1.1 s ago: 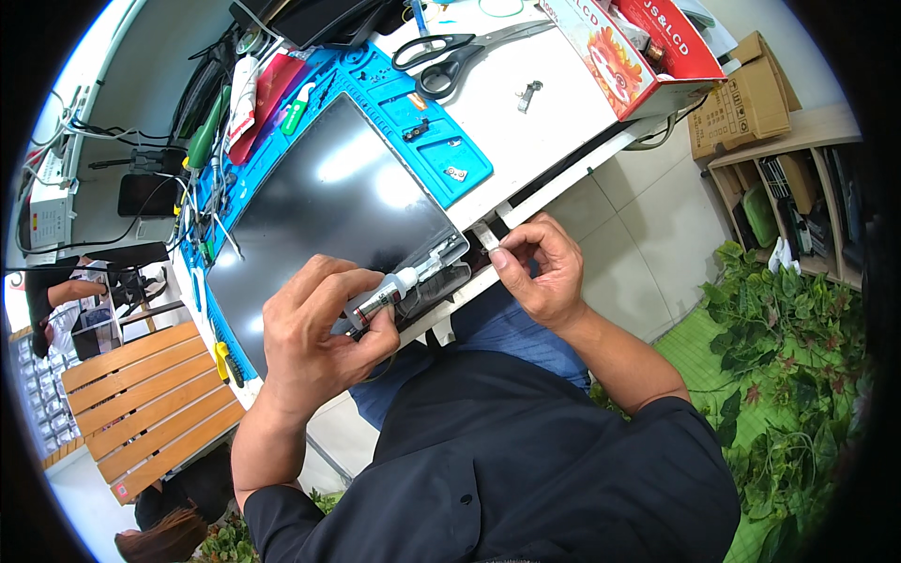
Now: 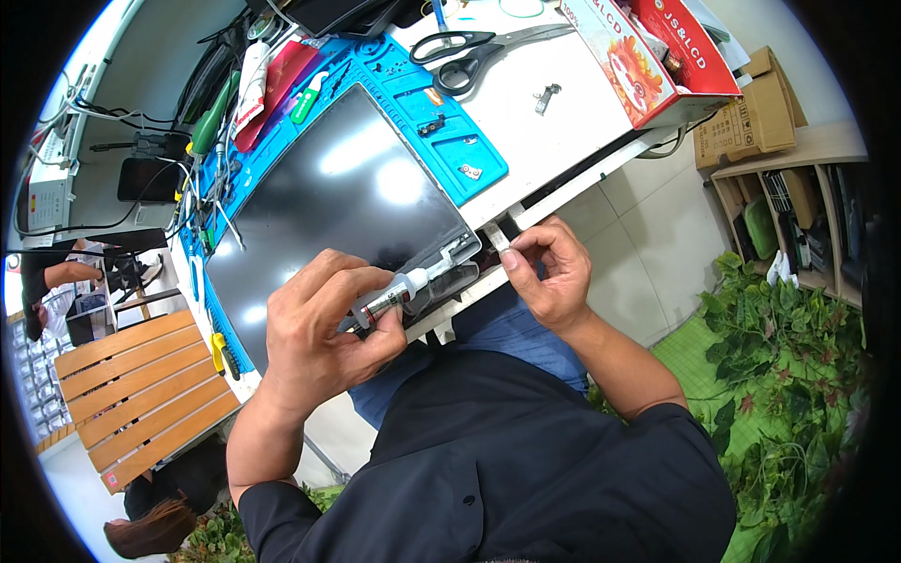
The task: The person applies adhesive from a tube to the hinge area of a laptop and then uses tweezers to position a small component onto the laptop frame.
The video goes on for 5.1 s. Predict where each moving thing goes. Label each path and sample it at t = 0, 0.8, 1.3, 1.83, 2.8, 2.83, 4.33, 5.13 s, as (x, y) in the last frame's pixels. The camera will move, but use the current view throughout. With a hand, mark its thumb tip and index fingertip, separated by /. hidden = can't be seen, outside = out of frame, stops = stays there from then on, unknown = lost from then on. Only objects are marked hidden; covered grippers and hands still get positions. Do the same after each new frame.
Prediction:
left hand: (387, 310)/(385, 281) (385, 308)/(381, 281) (382, 309)/(381, 282) (379, 311)/(381, 283) (378, 315)/(380, 283) (377, 315)/(379, 284) stops

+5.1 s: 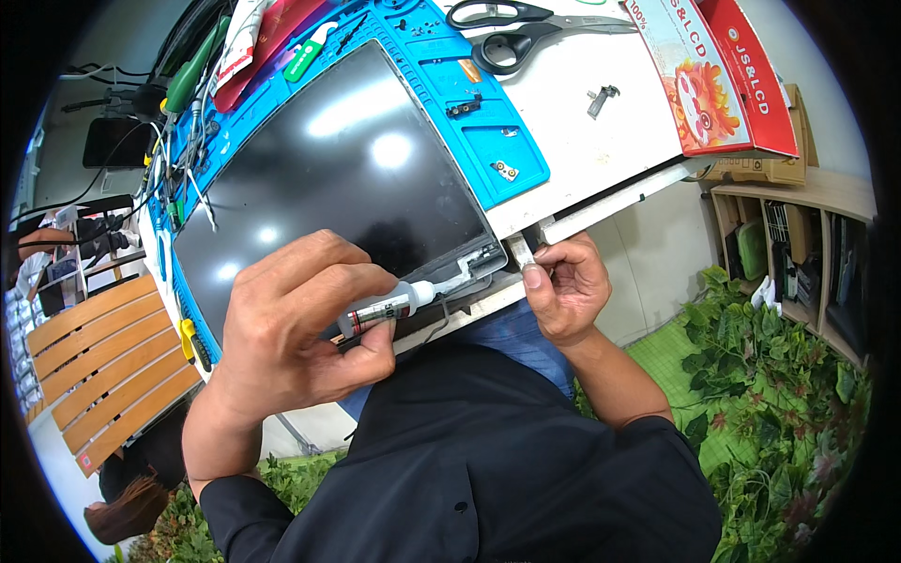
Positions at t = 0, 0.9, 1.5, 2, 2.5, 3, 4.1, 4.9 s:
small white glue bottle: (384, 305) (367, 310) (369, 306) (385, 301) (376, 303) (368, 303) (194, 139) outside
left hand: (367, 326)/(381, 285) (353, 327)/(366, 290) (352, 323)/(365, 285) (365, 322)/(378, 280) (362, 316)/(373, 278) (349, 326)/(363, 282) (249, 170)/(247, 107) outside
right hand: (520, 270)/(540, 255) (522, 269)/(539, 255) (521, 269)/(539, 255) (520, 268)/(538, 255) (518, 269)/(538, 254) (518, 269)/(538, 254) (609, 227)/(612, 220) (568, 175)/(570, 154)

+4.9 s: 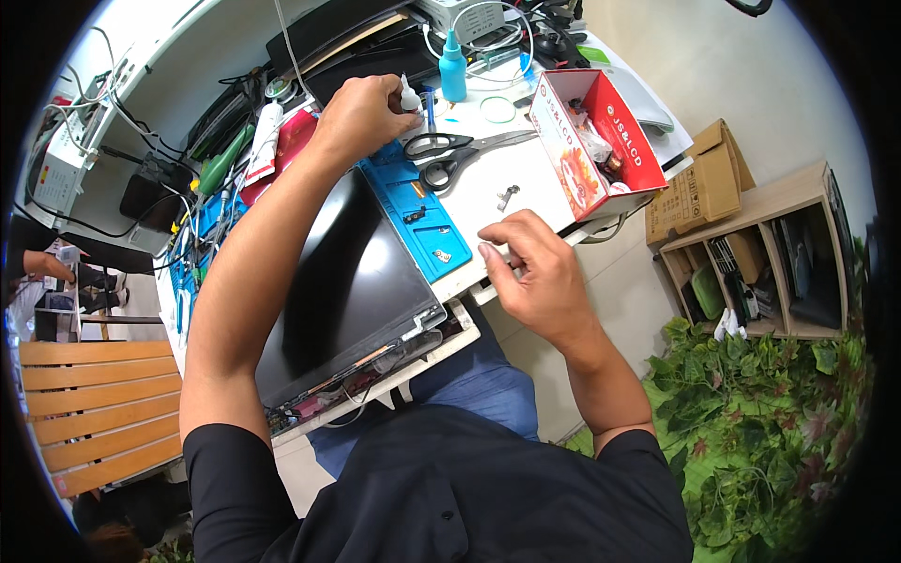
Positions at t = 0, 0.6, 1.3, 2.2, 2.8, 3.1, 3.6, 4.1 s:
small hinge mount fragment with brass inserts: (442, 255) (442, 255) (444, 255) (451, 250) (427, 226) (424, 229) (417, 251) (422, 247)
left hand: (417, 119)/(400, 104) (413, 121)/(403, 104) (362, 156)/(353, 134) (347, 246)/(343, 225) (420, 232)/(416, 226) (418, 235)/(417, 238) (409, 251)/(406, 258) (414, 245)/(408, 251)
right hand: (487, 253)/(486, 239) (460, 258)/(461, 253) (454, 257)/(461, 259) (455, 252)/(464, 247) (440, 224)/(435, 225) (436, 230)/(428, 229) (434, 236)/(421, 243) (435, 236)/(430, 246)

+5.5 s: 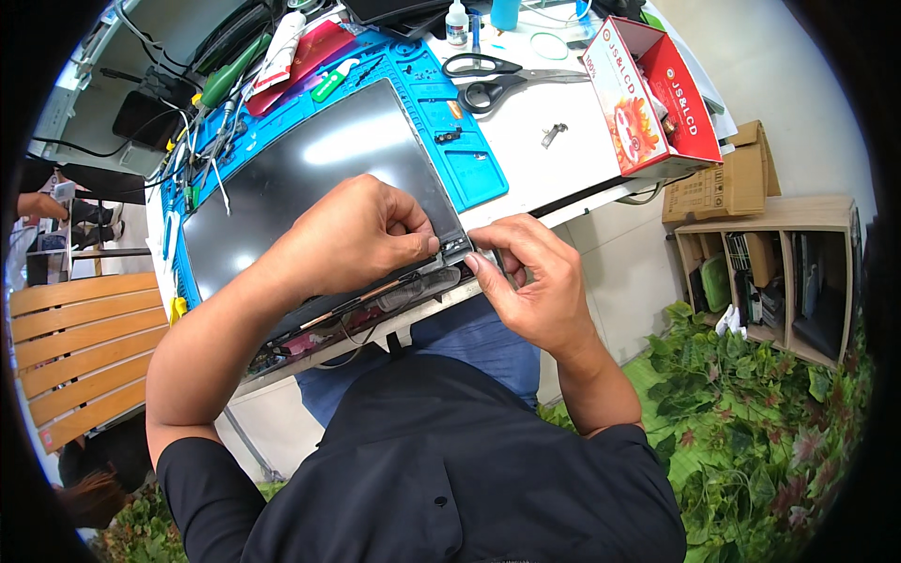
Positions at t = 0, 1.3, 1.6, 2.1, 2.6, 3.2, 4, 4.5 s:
left hand: (430, 245)/(417, 251) (436, 248)/(420, 251) (438, 248)/(422, 248) (427, 253)/(431, 242) (417, 267)/(436, 250) (399, 278)/(434, 251) (376, 280)/(438, 254) (375, 276)/(439, 251)
right hand: (476, 261)/(477, 238) (469, 265)/(462, 232) (468, 268)/(455, 243) (468, 269)/(459, 244) (468, 268)/(469, 237) stops

